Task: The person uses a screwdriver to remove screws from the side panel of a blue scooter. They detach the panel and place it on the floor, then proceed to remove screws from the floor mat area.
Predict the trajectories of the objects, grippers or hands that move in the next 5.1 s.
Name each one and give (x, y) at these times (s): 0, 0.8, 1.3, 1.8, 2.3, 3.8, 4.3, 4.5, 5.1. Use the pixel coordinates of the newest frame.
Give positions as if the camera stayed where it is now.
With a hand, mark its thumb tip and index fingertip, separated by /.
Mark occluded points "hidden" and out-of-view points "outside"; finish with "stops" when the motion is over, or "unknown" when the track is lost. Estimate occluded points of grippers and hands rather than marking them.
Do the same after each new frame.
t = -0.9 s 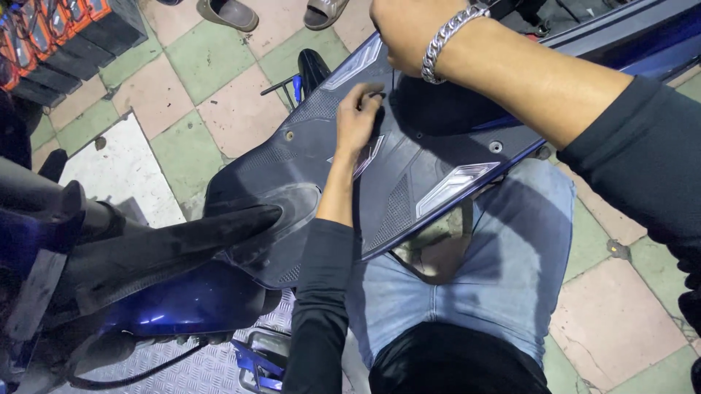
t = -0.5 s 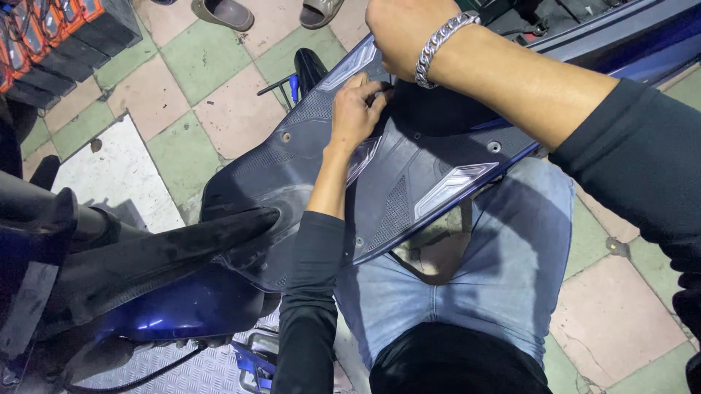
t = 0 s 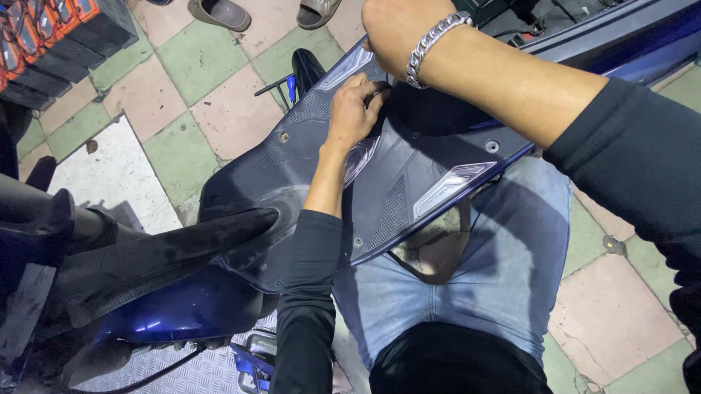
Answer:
yellow-handled screwdriver: (388, 77) (369, 62) (370, 72) (365, 72) (362, 78) hidden (356, 79) (355, 76) (357, 72)
left hand: (387, 92)/(383, 94) (378, 64)/(381, 67) (380, 68)/(371, 81) (380, 63)/(372, 80) (383, 72)/(376, 78) (373, 56)/(374, 71) (375, 67)/(366, 84) (372, 64)/(368, 72) (377, 68)/(365, 79)
right hand: (368, 46)/(386, 32) (381, 63)/(380, 41) (366, 38)/(381, 26) (355, 52)/(370, 37) (367, 60)/(366, 57) (352, 33)/(358, 44) (350, 57)/(357, 60) (348, 44)/(356, 45) (362, 43)/(358, 39)

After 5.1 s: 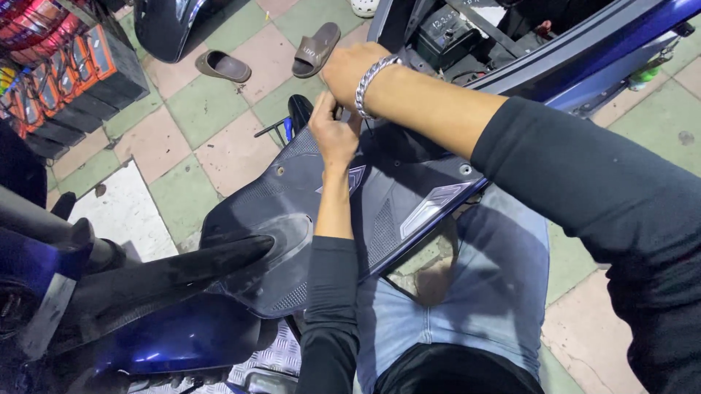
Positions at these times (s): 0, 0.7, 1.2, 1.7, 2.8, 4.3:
yellow-handled screwdriver: (338, 111) (340, 112) (341, 112) (345, 118) (562, 143) (376, 300)
left hand: (355, 107)/(345, 116) (358, 104)/(346, 121) (357, 105)/(346, 116) (362, 109)/(353, 119) (357, 131)/(363, 140) (301, 387)/(307, 386)
right hand: (342, 87)/(339, 84) (351, 105)/(342, 88) (356, 126)/(340, 93) (346, 103)/(341, 85) (519, 136)/(525, 161) (371, 305)/(366, 299)

